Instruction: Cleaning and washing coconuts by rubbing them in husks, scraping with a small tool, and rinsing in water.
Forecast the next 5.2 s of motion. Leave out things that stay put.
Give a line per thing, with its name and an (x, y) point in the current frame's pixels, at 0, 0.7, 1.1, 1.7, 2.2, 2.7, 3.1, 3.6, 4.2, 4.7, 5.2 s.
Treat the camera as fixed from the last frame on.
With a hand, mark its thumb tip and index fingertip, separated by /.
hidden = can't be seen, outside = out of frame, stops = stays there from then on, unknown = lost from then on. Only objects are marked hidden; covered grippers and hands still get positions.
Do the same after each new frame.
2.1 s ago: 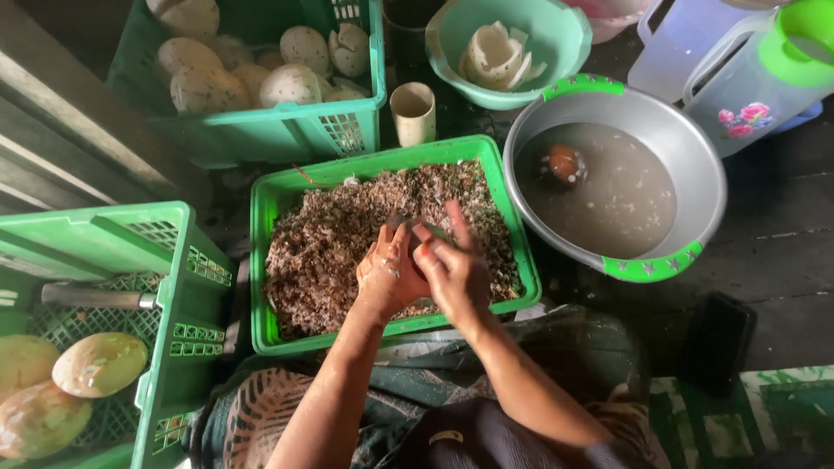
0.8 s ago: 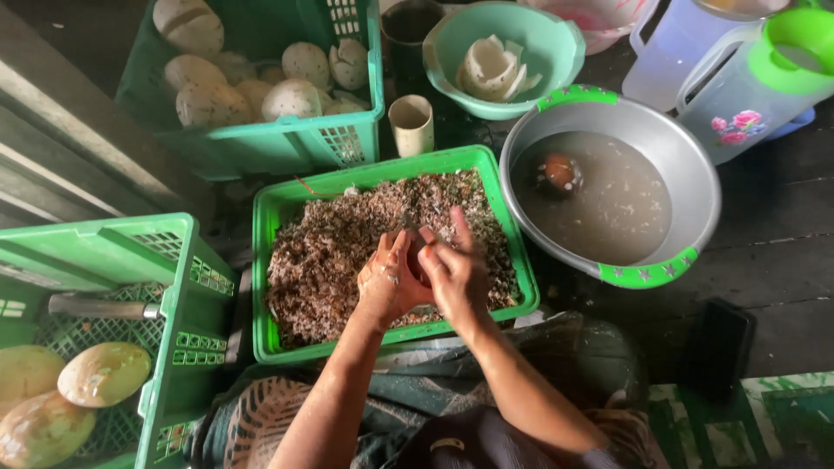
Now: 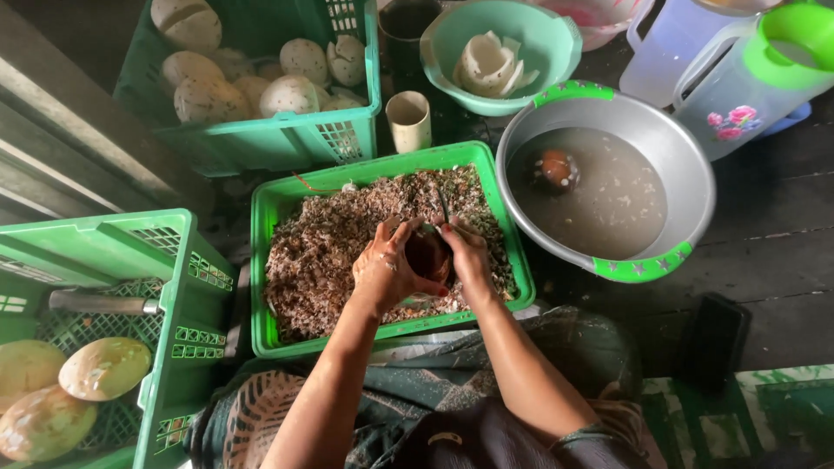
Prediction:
small metal scraping tool: (443, 207) (437, 194) (447, 197) (442, 216) (416, 214) (445, 204) (434, 234) (425, 229) (450, 205) (442, 210) (426, 227)
right hand: (441, 227)/(437, 220) (432, 215)/(423, 213) (436, 209)/(434, 220) (438, 226)/(429, 223) (424, 223)/(417, 213) (435, 219)/(430, 214) (424, 252)/(420, 244) (420, 244)/(414, 233) (443, 219)/(432, 221) (433, 221)/(433, 221) (426, 239)/(421, 224)

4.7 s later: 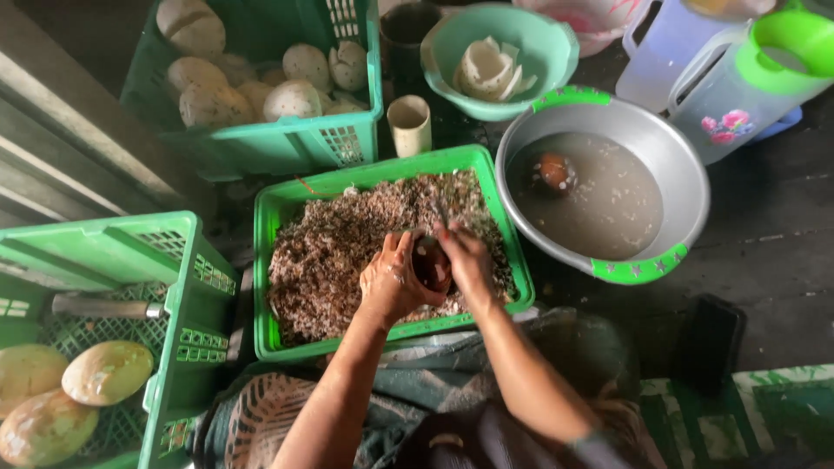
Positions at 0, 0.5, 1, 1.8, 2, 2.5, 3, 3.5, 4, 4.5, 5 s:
small metal scraping tool: (442, 216) (426, 233) (443, 213) (412, 249) (444, 216) (451, 212) (440, 216) (432, 236) (440, 222) (440, 236) (443, 217)
left hand: (448, 304)/(420, 236) (443, 293)/(414, 240) (441, 307)/(425, 235) (440, 277)/(422, 231) (452, 305)/(424, 238) (451, 303)/(428, 232) (452, 304)/(420, 235) (447, 297)/(416, 233) (441, 310)/(429, 239) (452, 302)/(424, 234) (451, 307)/(427, 236)
right hand: (433, 227)/(433, 227) (426, 245)/(421, 230) (428, 225)/(427, 230) (417, 263)/(410, 242) (442, 228)/(435, 245) (445, 221)/(436, 227) (442, 233)/(440, 230) (429, 246)/(421, 234) (443, 236)/(436, 248) (437, 245)/(433, 245) (444, 226)/(438, 224)

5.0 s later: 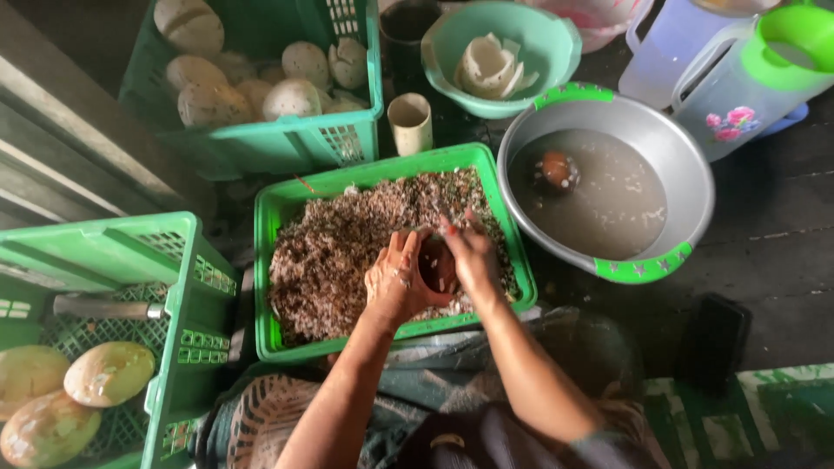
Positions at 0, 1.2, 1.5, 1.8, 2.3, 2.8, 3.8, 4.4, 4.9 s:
small metal scraping tool: (444, 216) (436, 234) (410, 242) (457, 210) (447, 213) (404, 247) (438, 208) (461, 207) (432, 235)
left hand: (453, 307)/(428, 236) (446, 293)/(421, 237) (442, 275)/(423, 234) (445, 302)/(431, 235) (453, 300)/(427, 232) (449, 272)/(429, 233) (450, 302)/(429, 232) (464, 307)/(438, 233) (450, 290)/(427, 248)
right hand: (446, 226)/(440, 224) (438, 241)/(431, 236) (421, 260)/(424, 232) (447, 223)/(440, 230) (447, 231)/(440, 223) (417, 266)/(416, 240) (442, 228)/(441, 224) (460, 220)/(447, 217) (429, 252)/(427, 232)

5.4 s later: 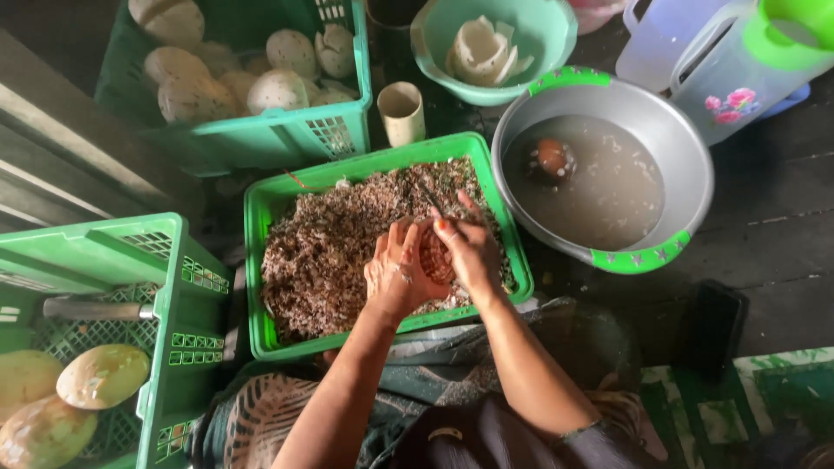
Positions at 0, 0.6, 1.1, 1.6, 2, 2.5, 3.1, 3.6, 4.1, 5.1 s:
small metal scraping tool: (431, 202) (436, 225) (436, 209) (449, 201) (441, 226) (445, 200) (434, 212) (443, 221) (447, 206) (455, 193)
left hand: (448, 296)/(428, 225) (452, 284)/(419, 227) (457, 294)/(422, 226) (445, 286)/(431, 234) (452, 287)/(421, 218) (449, 287)/(422, 219) (453, 284)/(422, 220) (447, 282)/(415, 209) (451, 289)/(420, 220) (453, 291)/(424, 220)
right hand: (438, 220)/(432, 208) (435, 235)/(429, 232) (432, 219)/(432, 217) (444, 217)/(434, 217) (436, 235)/(431, 236) (444, 213)/(439, 206) (429, 217)/(429, 211) (438, 227)/(431, 235) (449, 215)/(440, 207) (453, 211)/(445, 204)

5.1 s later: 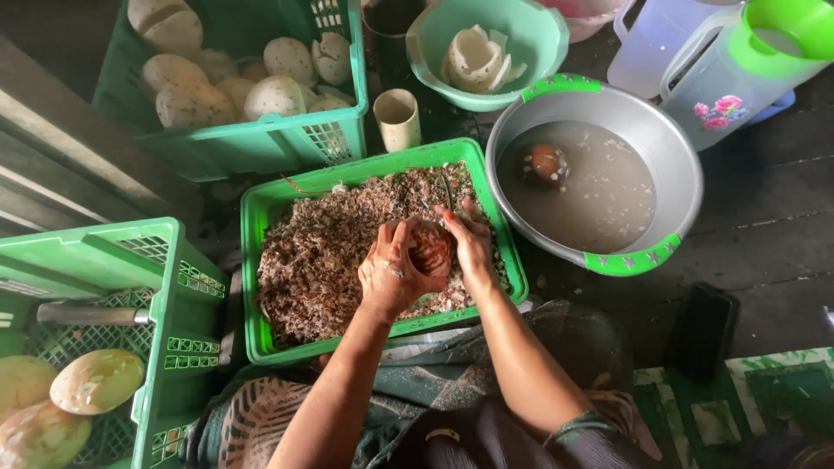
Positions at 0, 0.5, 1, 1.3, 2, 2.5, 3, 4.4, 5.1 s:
brown coconut: (427, 248) (411, 260) (426, 250) (426, 250) (412, 248) (424, 253) (427, 246) stops
small metal scraping tool: (446, 194) (398, 231) (436, 194) (429, 198) (425, 204) (444, 203) (445, 193) (446, 192) (441, 208)
left hand: (446, 291)/(416, 222) (437, 268)/(409, 231) (440, 289)/(418, 223) (440, 288)/(416, 221) (440, 276)/(407, 219) (434, 283)/(423, 226) (441, 284)/(416, 218) (439, 288)/(422, 217) (452, 283)/(409, 212)
right hand: (445, 212)/(437, 206) (408, 248)/(408, 222) (435, 214)/(431, 207) (430, 216)/(434, 214) (430, 221)/(426, 214) (430, 213)/(421, 220) (442, 212)/(434, 206) (443, 209)/(432, 209) (441, 217)/(435, 210)

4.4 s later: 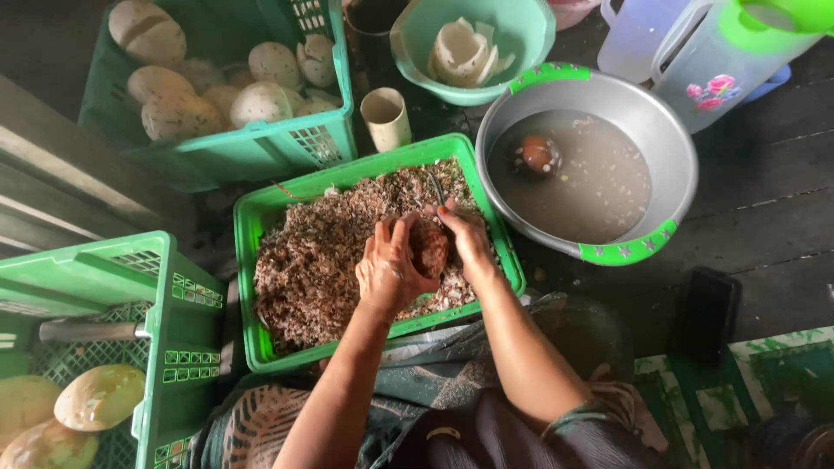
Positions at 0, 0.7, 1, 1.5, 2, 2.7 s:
small metal scraping tool: (437, 190) (431, 206) (440, 189) (440, 198) (422, 211) (442, 197)
left hand: (434, 287)/(414, 217) (446, 281)/(400, 212) (439, 284)/(408, 216) (432, 279)/(414, 230) (441, 280)/(409, 218) (446, 281)/(402, 230)
right hand: (434, 208)/(424, 208) (431, 216)/(426, 208) (433, 206)/(425, 206) (431, 210)/(422, 210) (423, 222)/(414, 221) (444, 214)/(434, 208)

